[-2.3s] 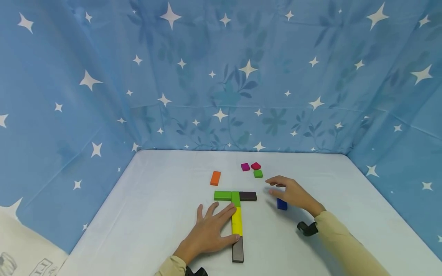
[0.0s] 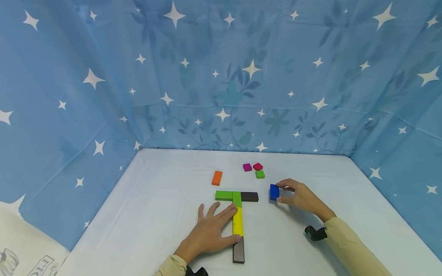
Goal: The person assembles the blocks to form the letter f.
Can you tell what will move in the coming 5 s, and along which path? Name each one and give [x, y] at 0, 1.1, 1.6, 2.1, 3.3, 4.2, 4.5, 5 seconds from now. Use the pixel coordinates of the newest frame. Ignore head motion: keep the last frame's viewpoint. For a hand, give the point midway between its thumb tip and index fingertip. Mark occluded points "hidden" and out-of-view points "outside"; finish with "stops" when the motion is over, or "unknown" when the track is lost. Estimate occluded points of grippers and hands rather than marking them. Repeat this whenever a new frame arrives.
blue rectangular block: [274, 192] [242, 181] [236, 183] stops
right hand: [279, 193] [247, 181] [240, 183] [240, 182] [238, 178] [219, 172] [215, 178] [216, 179]

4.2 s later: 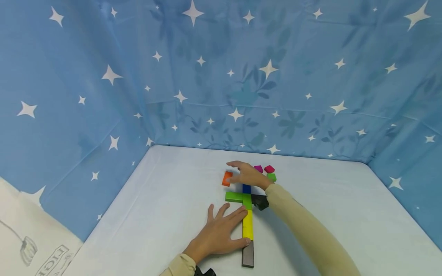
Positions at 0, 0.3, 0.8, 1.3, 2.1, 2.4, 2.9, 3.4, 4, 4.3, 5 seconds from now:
orange rectangular block: [227, 179] [227, 178] [227, 178] [233, 174] [250, 172] [252, 172] [251, 174] stops
right hand: [230, 173] [226, 179] [226, 180] [234, 175] [250, 172] stops

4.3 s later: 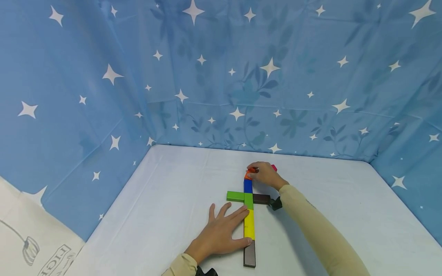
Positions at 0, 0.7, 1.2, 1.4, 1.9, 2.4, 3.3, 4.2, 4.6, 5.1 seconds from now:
small purple square block: [261, 168] [261, 168] [261, 168] [261, 168] [261, 168] [261, 168] [265, 167] [277, 170] [273, 170] [267, 170]
right hand: [251, 173] [251, 173] [252, 173] [252, 173] [257, 164] [262, 164] [266, 170] [279, 172] [281, 170] [272, 171]

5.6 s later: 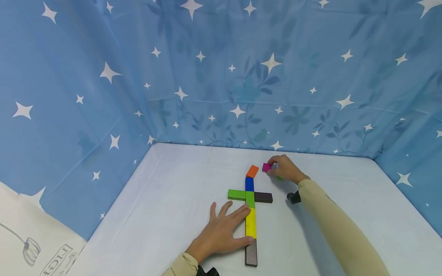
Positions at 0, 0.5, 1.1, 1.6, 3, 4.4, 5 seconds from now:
small green square block: [278, 178] [278, 178] hidden hidden [281, 177] [272, 170] [272, 171]
right hand: [271, 169] [269, 169] [268, 169] [268, 164] [286, 178] [276, 171] [277, 172]

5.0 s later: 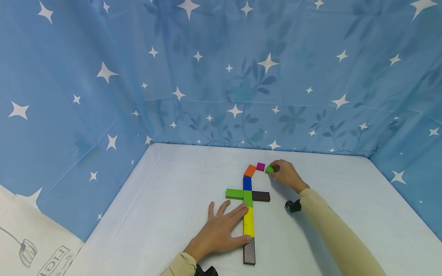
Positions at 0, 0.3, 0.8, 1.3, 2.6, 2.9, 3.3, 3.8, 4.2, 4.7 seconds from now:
small red block: [288, 171] [288, 171] [288, 171] [288, 171] [288, 171] [288, 171] [288, 171] [290, 174] [290, 178] [282, 178]
right hand: [274, 171] [273, 172] [273, 171] [272, 170] [274, 167] [281, 165] [286, 170] [291, 177] [293, 181] [284, 181]

